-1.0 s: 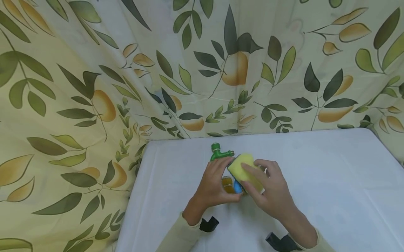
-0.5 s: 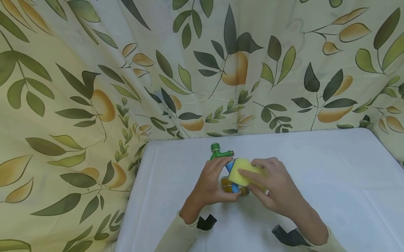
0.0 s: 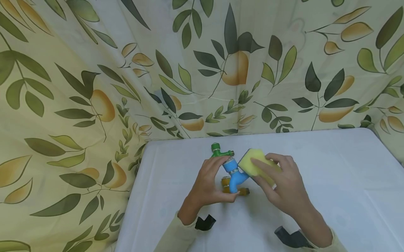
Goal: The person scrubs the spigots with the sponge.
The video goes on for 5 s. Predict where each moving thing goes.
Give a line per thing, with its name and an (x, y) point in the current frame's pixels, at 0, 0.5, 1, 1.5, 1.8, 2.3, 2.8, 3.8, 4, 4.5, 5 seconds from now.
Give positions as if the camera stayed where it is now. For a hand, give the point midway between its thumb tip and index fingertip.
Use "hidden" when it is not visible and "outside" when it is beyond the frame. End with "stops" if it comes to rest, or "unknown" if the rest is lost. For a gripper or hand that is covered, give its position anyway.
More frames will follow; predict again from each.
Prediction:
yellow sponge: (258, 165) (252, 167) (258, 171) (250, 179) (253, 171) (249, 179) (251, 183) (249, 184) (249, 177) stops
blue spigot: (235, 176) (238, 180) (236, 179) (236, 186) (237, 182) (236, 185) (230, 180) (227, 177) (230, 180) (232, 180) (230, 177)
right hand: (256, 175) (256, 174) (261, 174) (256, 179) (257, 176) (253, 184) (253, 192) (253, 183) (252, 185) (255, 181) (253, 177)

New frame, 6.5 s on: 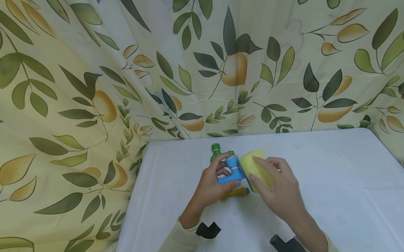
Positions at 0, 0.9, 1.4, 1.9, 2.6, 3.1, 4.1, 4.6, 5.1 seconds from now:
yellow sponge: (256, 169) (252, 168) (257, 187) (284, 171) (279, 162) (261, 166) (249, 169) (245, 178) (247, 177)
blue spigot: (234, 173) (235, 172) (242, 173) (224, 171) (231, 171) (239, 173) (238, 182) (230, 168) (230, 173)
left hand: (242, 167) (245, 166) (248, 168) (231, 166) (232, 169) (238, 173) (241, 175) (235, 171) (237, 175)
right hand: (262, 166) (256, 167) (265, 160) (295, 166) (285, 157) (269, 157) (251, 172) (246, 184) (255, 175)

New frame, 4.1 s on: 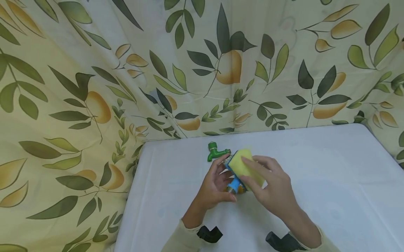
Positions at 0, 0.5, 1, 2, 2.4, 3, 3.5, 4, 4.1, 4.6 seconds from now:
yellow sponge: (245, 167) (242, 176) (243, 176) (251, 164) (242, 170) (243, 172) (248, 170) (251, 164) (246, 173) (248, 169)
blue spigot: (234, 181) (226, 167) (226, 172) (224, 162) (224, 160) (225, 160) (227, 163) (237, 176) (232, 181) (234, 183)
left hand: (238, 173) (231, 170) (233, 174) (223, 161) (226, 161) (225, 166) (227, 166) (237, 169) (238, 170) (248, 181)
right hand: (247, 171) (242, 182) (250, 173) (251, 166) (249, 166) (247, 175) (255, 168) stops

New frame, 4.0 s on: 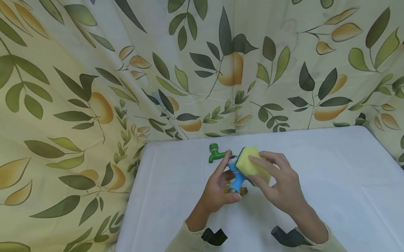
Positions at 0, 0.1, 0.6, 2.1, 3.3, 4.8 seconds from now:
yellow sponge: (252, 165) (247, 173) (249, 170) (253, 163) hidden (246, 159)
blue spigot: (238, 177) (234, 182) (236, 183) (232, 172) (227, 169) (234, 176)
left hand: (238, 169) (240, 171) (249, 181) (242, 172) (238, 164) (246, 178)

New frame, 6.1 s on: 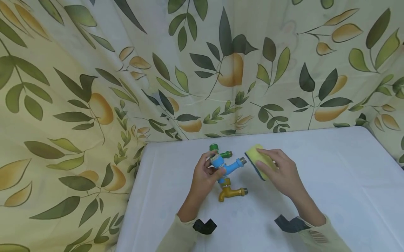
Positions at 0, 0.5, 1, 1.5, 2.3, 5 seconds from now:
yellow sponge: (260, 162) (265, 170) (263, 173) (262, 173) (261, 172) (248, 167)
green spigot: (218, 153) (218, 153) (218, 153) (218, 153) (216, 153) (234, 174)
left hand: (228, 159) (229, 161) (229, 163) (221, 157) (219, 153) (243, 174)
right hand: (263, 155) (269, 163) (265, 166) (266, 166) (265, 165) (248, 177)

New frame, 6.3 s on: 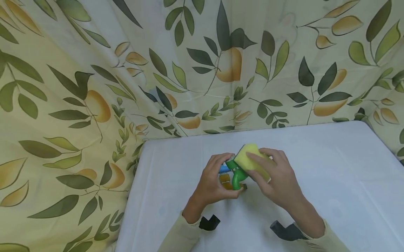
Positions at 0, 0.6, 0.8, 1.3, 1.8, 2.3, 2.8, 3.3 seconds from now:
yellow sponge: hidden (259, 162) (246, 176) (249, 167) (246, 175) (253, 160) (247, 178) (248, 180)
green spigot: (238, 174) (235, 170) (232, 164) (235, 176) (232, 173) (239, 178) (230, 172) (227, 175)

